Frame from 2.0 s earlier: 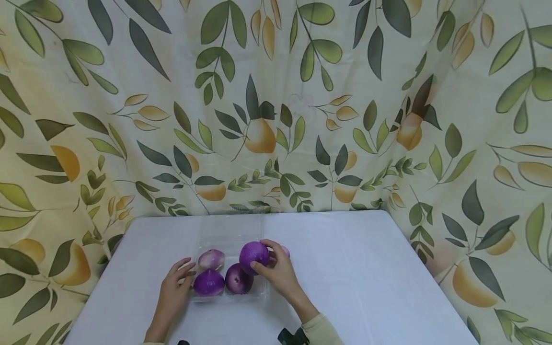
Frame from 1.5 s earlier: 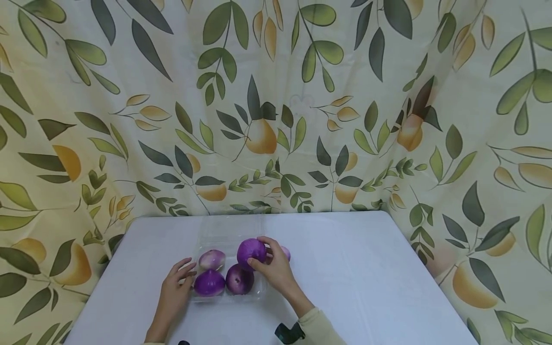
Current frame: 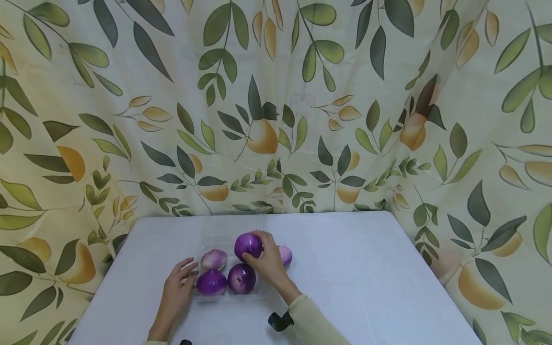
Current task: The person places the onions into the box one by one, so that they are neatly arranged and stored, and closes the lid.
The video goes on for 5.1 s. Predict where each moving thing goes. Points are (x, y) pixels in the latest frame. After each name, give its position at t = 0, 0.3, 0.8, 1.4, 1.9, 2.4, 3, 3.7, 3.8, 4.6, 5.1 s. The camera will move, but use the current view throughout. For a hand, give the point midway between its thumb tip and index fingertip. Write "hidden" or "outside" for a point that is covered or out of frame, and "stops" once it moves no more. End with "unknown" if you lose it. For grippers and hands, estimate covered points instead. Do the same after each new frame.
right hand: (257, 243) (256, 243) (254, 246) (253, 249) (250, 251) (255, 251) (257, 247) (255, 244) (256, 245) (268, 240) (283, 238)

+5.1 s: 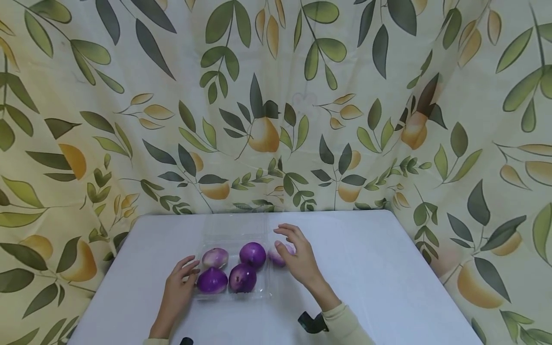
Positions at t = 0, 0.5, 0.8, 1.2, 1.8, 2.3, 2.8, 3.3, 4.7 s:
pale white-purple onion: (279, 255) (279, 255) (279, 255) (279, 255) (279, 255) (280, 256) (281, 255) (280, 256) (287, 245)
right hand: (284, 236) (295, 238) (297, 239) (298, 244) (297, 247) (292, 248) (291, 250) (290, 251) (299, 241)

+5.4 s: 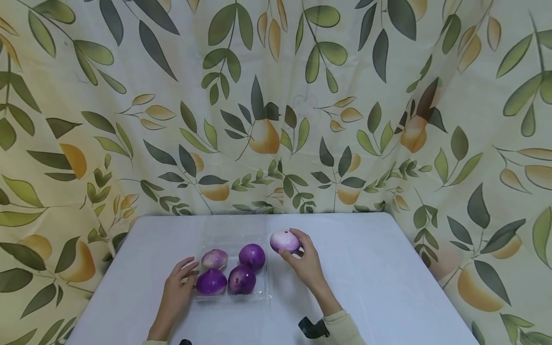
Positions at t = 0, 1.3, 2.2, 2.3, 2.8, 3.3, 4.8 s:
pale white-purple onion: (285, 242) (269, 249) (255, 257) (254, 258) (250, 259) (244, 258) (236, 255)
right hand: (295, 240) (279, 246) (265, 254) (263, 255) (259, 254) (254, 256) (244, 255)

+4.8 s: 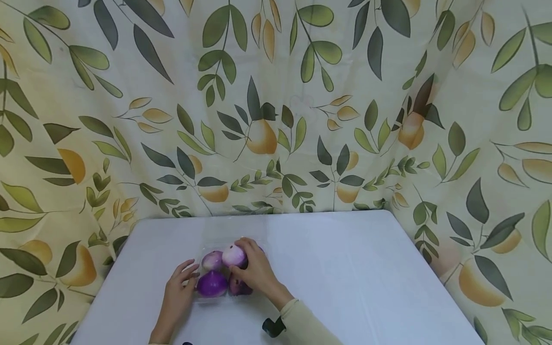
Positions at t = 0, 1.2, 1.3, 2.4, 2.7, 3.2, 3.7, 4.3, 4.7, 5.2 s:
left hand: (207, 269) (206, 270) (206, 269) (206, 269) (206, 269) (205, 268) (195, 260) (193, 244) (194, 238) (199, 237)
right hand: (243, 255) (242, 257) (242, 256) (247, 252) (250, 249) (256, 243) (264, 238) (275, 230) (278, 228) (280, 229)

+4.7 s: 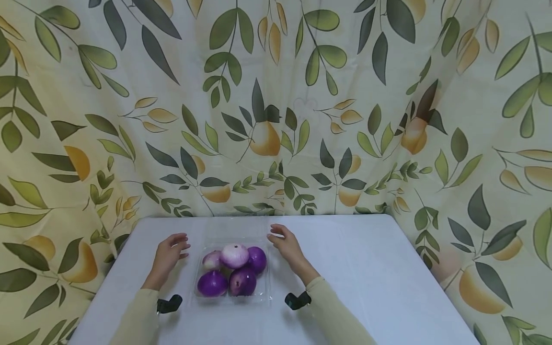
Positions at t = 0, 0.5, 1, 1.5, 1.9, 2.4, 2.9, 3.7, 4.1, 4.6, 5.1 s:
left hand: (196, 238) (200, 237) (208, 235) (212, 235) (213, 233) (211, 230) (210, 227) (208, 211) (211, 216) (212, 219) (212, 222)
right hand: (279, 230) (282, 230) (279, 233) (278, 233) (278, 234) (278, 233) (277, 233) (279, 234) (279, 234) (283, 215) (285, 203)

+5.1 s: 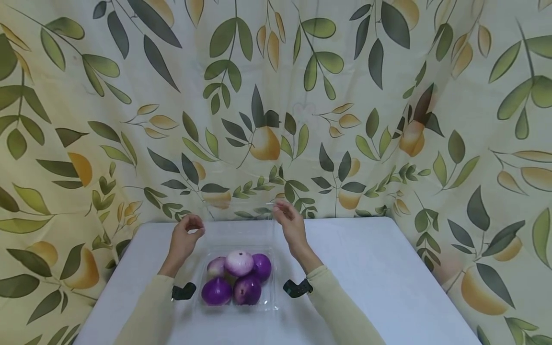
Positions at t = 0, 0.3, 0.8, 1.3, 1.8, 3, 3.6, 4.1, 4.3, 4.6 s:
left hand: (213, 226) (212, 220) (208, 216) (205, 221) (205, 228) (203, 243) (203, 249) (204, 258) (205, 262) (205, 266)
right hand: (285, 206) (284, 206) (285, 211) (285, 219) (285, 226) (285, 241) (282, 251) (281, 258) (282, 261) (283, 262)

